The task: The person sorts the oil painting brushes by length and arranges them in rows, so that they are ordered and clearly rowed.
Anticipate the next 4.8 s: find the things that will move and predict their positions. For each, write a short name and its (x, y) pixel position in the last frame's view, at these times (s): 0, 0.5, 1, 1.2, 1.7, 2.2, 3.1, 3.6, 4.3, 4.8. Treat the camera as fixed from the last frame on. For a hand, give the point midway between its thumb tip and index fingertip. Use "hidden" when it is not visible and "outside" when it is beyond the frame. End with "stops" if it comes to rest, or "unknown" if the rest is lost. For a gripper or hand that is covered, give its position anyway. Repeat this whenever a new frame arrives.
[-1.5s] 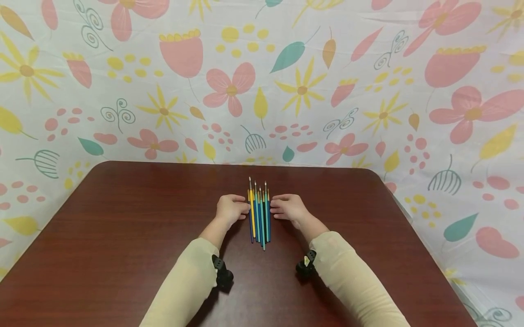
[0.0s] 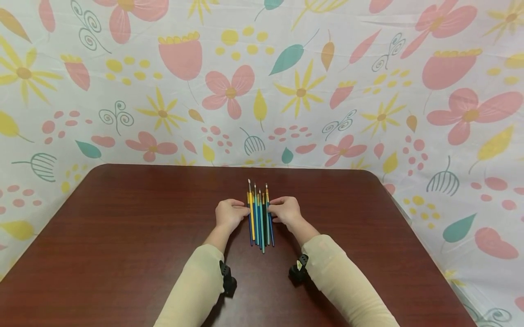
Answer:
short dark blue paintbrush: (271, 219) (278, 214) (283, 207) (286, 204) (290, 198) (294, 192) (297, 189) stops
right hand: (277, 205) (284, 200) (291, 194) (295, 192) (298, 186) (303, 180) stops

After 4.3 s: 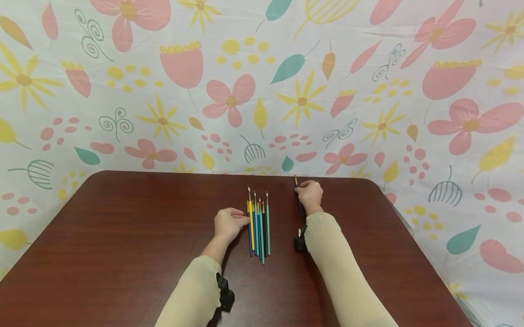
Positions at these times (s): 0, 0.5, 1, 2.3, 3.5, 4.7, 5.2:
right hand: (307, 187) (307, 186) (307, 186) (290, 201) (276, 208) stops

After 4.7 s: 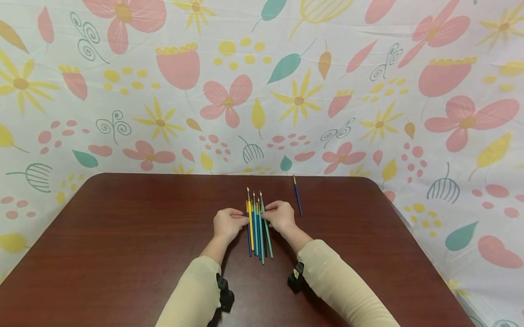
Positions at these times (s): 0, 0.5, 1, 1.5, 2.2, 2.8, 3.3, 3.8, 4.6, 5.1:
long mint green paintbrush: (267, 226) (270, 226) (276, 226) (283, 227) (293, 231) (301, 237) (307, 243) (309, 250) (310, 253) (310, 256)
right hand: (272, 212) (275, 211) (282, 209) (290, 211) (300, 214) (308, 219) (314, 224) (314, 231) (314, 237) (314, 238)

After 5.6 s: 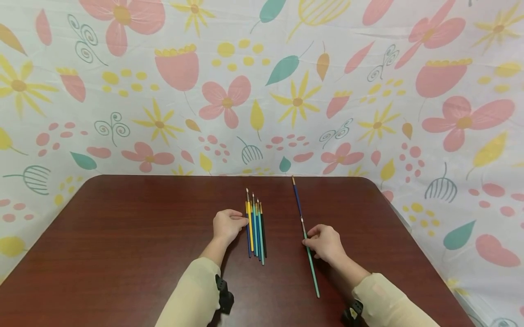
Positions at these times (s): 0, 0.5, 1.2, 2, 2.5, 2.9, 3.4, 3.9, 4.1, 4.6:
long mint green paintbrush: (309, 257) (312, 260) (312, 260) (306, 231) stops
right hand: (314, 239) (315, 241) (315, 235) (301, 224) (290, 221) (283, 218) (275, 215) stops

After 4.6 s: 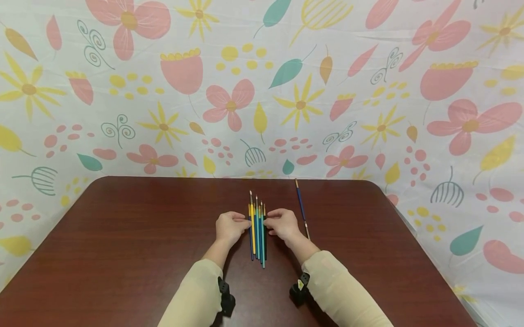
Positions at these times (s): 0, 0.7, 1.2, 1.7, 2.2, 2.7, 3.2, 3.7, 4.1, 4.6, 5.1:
short black paintbrush: (265, 233) (268, 233) (272, 230) (277, 228) (284, 226) (291, 223) (300, 214) (306, 211) (309, 209) (308, 205) (309, 200)
right hand: (274, 218) (273, 218) (278, 213) (285, 211) (291, 210) (300, 208) (309, 201) (315, 198) (317, 196) stops

